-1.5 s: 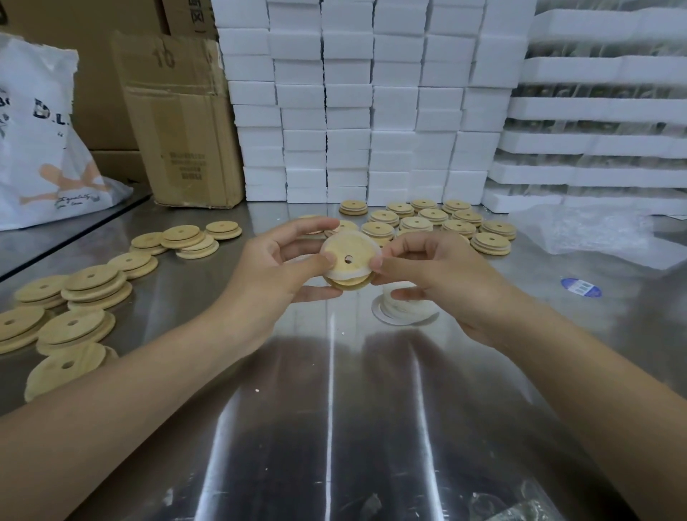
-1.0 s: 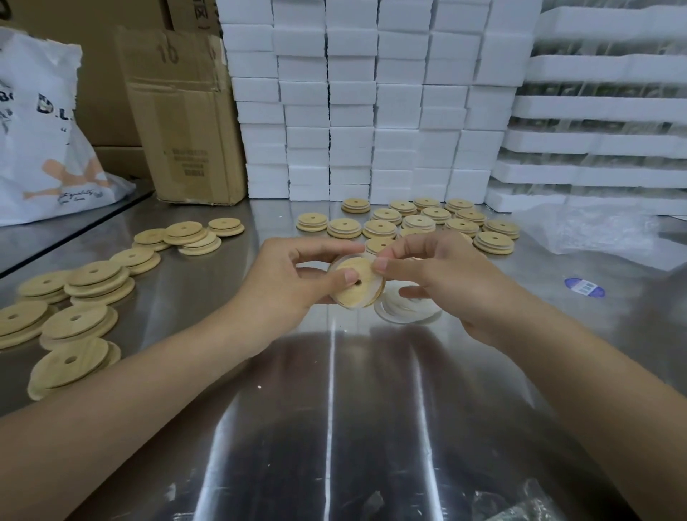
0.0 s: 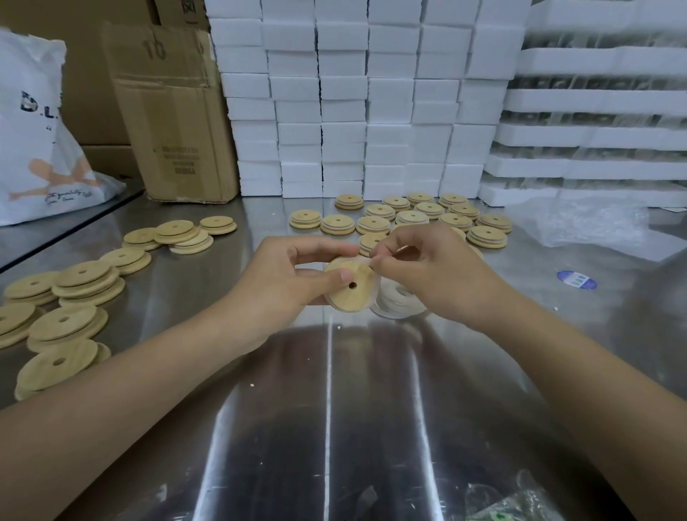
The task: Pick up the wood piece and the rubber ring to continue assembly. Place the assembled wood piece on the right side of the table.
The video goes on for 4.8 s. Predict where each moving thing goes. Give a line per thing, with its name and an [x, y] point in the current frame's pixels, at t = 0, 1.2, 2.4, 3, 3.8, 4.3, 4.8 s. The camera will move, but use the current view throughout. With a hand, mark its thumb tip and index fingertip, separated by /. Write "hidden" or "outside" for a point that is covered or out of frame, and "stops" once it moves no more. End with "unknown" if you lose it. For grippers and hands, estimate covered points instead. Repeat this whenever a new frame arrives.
round wooden lid with hole: [351, 285] [351, 277] [355, 273] [355, 261] [356, 258] [414, 252] hidden
translucent white rubber ring: [353, 284] [352, 277] [355, 269] [355, 260] [356, 256] [414, 255] hidden
left hand: [351, 275]/[359, 249] [348, 259]/[349, 240] [341, 269]/[342, 253] [342, 257]/[341, 242] [351, 269]/[337, 249] [362, 307]/[370, 290] unknown
right hand: [376, 263]/[379, 273] [381, 259]/[383, 268] [377, 272]/[388, 274] [382, 247]/[383, 249] [371, 259]/[371, 230] [424, 235]/[427, 239] unknown

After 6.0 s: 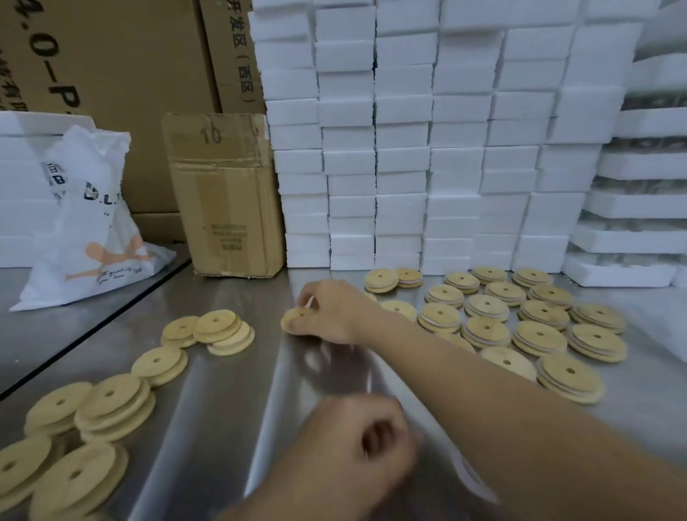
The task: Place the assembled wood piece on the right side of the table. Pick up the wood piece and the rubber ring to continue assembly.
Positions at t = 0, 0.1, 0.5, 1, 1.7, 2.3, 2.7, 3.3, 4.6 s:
round wooden lid with hole: hidden hidden [429, 407] [415, 411] [421, 418] [426, 416] [443, 416] [464, 449] [453, 432]
translucent white rubber ring: hidden hidden hidden [492, 441] [506, 457] [527, 435] [467, 460] [460, 437] [455, 419]

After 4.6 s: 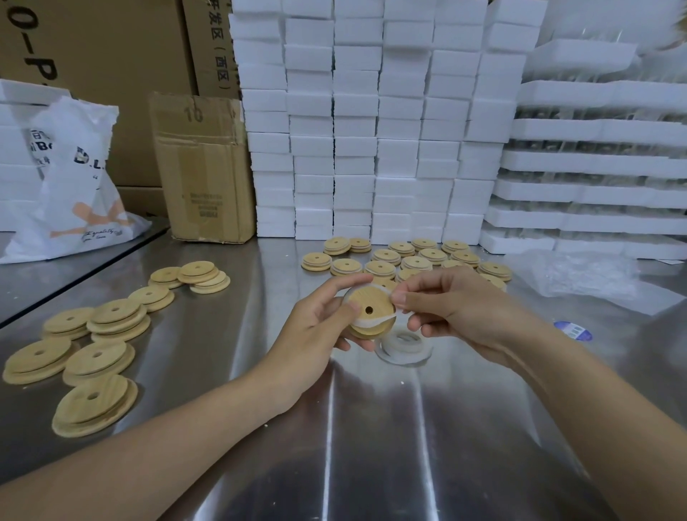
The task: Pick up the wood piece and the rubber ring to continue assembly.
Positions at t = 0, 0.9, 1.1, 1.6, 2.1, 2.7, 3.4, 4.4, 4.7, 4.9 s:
round wooden lid with hole: [368, 310] [356, 309] [357, 305] [349, 310] [348, 314] [354, 319] [348, 310] [349, 315] [347, 312] [341, 302]
translucent white rubber ring: [370, 304] [357, 310] [358, 305] [351, 310] [351, 313] [357, 319] [350, 310] [350, 317] [348, 312] [342, 303]
left hand: [356, 301]/[371, 277] [357, 302]/[357, 291] [356, 300]/[358, 289] [359, 317]/[353, 275] [356, 303]/[357, 281] [362, 309]/[363, 286] [354, 298]/[353, 277] [353, 304]/[360, 301] [352, 298]/[358, 294] [344, 290]/[349, 287]
right hand: [390, 301]/[391, 303] [384, 304]/[387, 316] [387, 300]/[392, 312] [380, 303]/[380, 312] [383, 297]/[386, 304] [382, 297]/[384, 312] [376, 300]/[380, 317] [374, 304]/[376, 317] [376, 303]/[385, 324] [372, 308]/[375, 323]

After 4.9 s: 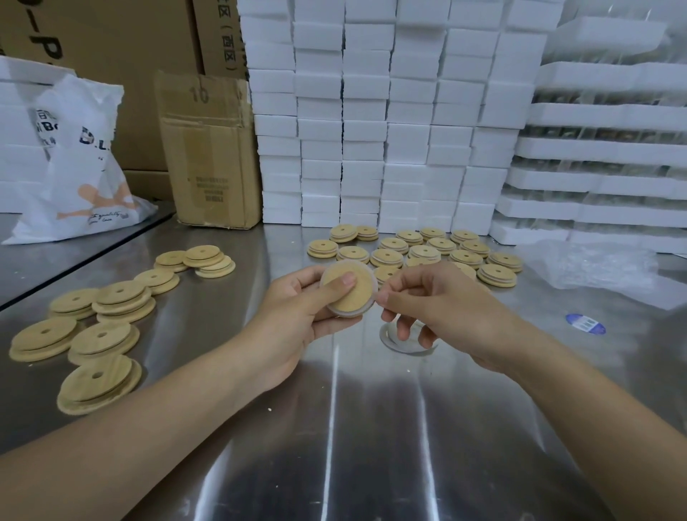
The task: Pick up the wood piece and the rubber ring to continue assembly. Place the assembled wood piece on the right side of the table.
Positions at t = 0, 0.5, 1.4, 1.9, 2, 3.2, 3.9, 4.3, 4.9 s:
round wooden lid with hole: [348, 288] [352, 290] [455, 282] [439, 282] [438, 285] hidden [436, 277] hidden hidden
translucent white rubber ring: [349, 289] [352, 286] [455, 286] [439, 285] [437, 288] hidden hidden hidden hidden
round wooden lid with hole: [203, 255] [203, 255] [203, 255] [203, 255] [203, 255] [330, 293] [367, 279] [374, 286] [409, 300]
translucent white rubber ring: hidden hidden [414, 328] [414, 328] [414, 328] [414, 328] [414, 328] [410, 309] [409, 303]
left hand: [351, 275]/[356, 273] [369, 300]/[347, 276] [322, 286]/[329, 279] [310, 278]/[320, 275] [293, 270]/[303, 266] [345, 303]/[335, 266] [381, 305]/[370, 264] [359, 280]/[376, 265] [403, 306]/[419, 273]
right hand: [379, 295]/[382, 310] [382, 293]/[381, 287] [466, 273]/[480, 276] [439, 298]/[446, 276] [443, 303]/[446, 286] [428, 291]/[420, 293] [412, 308]/[410, 306] [413, 291]/[407, 294] [407, 276]/[401, 278]

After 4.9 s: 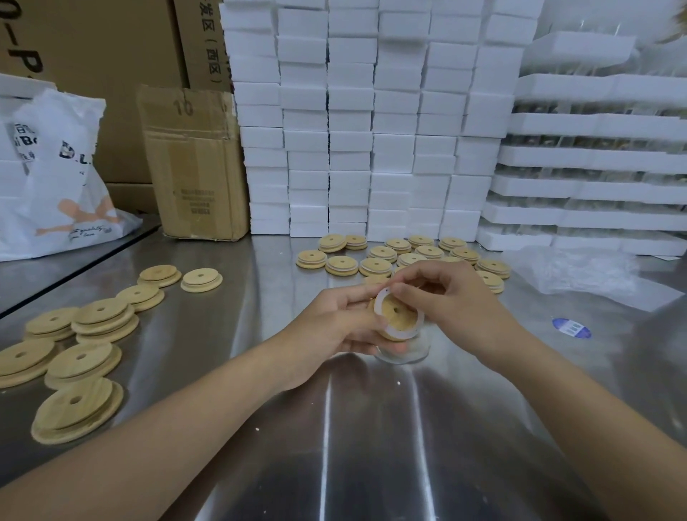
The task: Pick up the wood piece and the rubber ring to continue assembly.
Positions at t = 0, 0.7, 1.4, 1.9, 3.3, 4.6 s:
round wooden lid with hole: [396, 313] [385, 315] [378, 321] [379, 323] [366, 288] [370, 303]
translucent white rubber ring: [398, 314] [383, 322] [379, 319] [380, 322] [368, 283] [368, 302]
left hand: [392, 317]/[407, 283] [381, 298]/[393, 295] [382, 301]/[393, 300] [374, 301]/[389, 302] [359, 276]/[361, 261] [373, 291]/[378, 271]
right hand: [395, 287]/[389, 289] [386, 301]/[390, 293] [396, 300]/[396, 303] [395, 304]/[395, 307] [386, 302]/[398, 291] [388, 290]/[389, 302]

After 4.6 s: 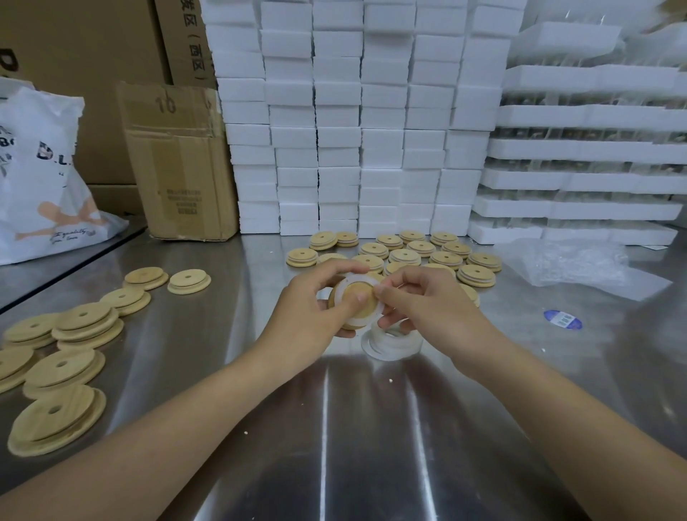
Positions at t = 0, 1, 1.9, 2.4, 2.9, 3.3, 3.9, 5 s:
round wooden lid with hole: [357, 300] [360, 287] [374, 276] [372, 277] [374, 281] [374, 281] [360, 292] [348, 292]
translucent white rubber ring: [359, 300] [362, 281] [374, 273] [373, 271] [374, 277] [374, 278] [361, 288] [350, 293]
left hand: [363, 288]/[367, 267] [347, 282]/[359, 260] [350, 280]/[350, 278] [346, 277]/[349, 279] [353, 285]/[344, 281] [357, 286]/[353, 264] [351, 282]/[356, 264] [358, 288]/[360, 259]
right hand: [378, 287]/[380, 299] [386, 276]/[385, 282] [394, 273]/[399, 275] [394, 271]/[398, 273] [395, 271]/[396, 273] [395, 270]/[396, 273] [387, 285]/[387, 292] [376, 288]/[380, 295]

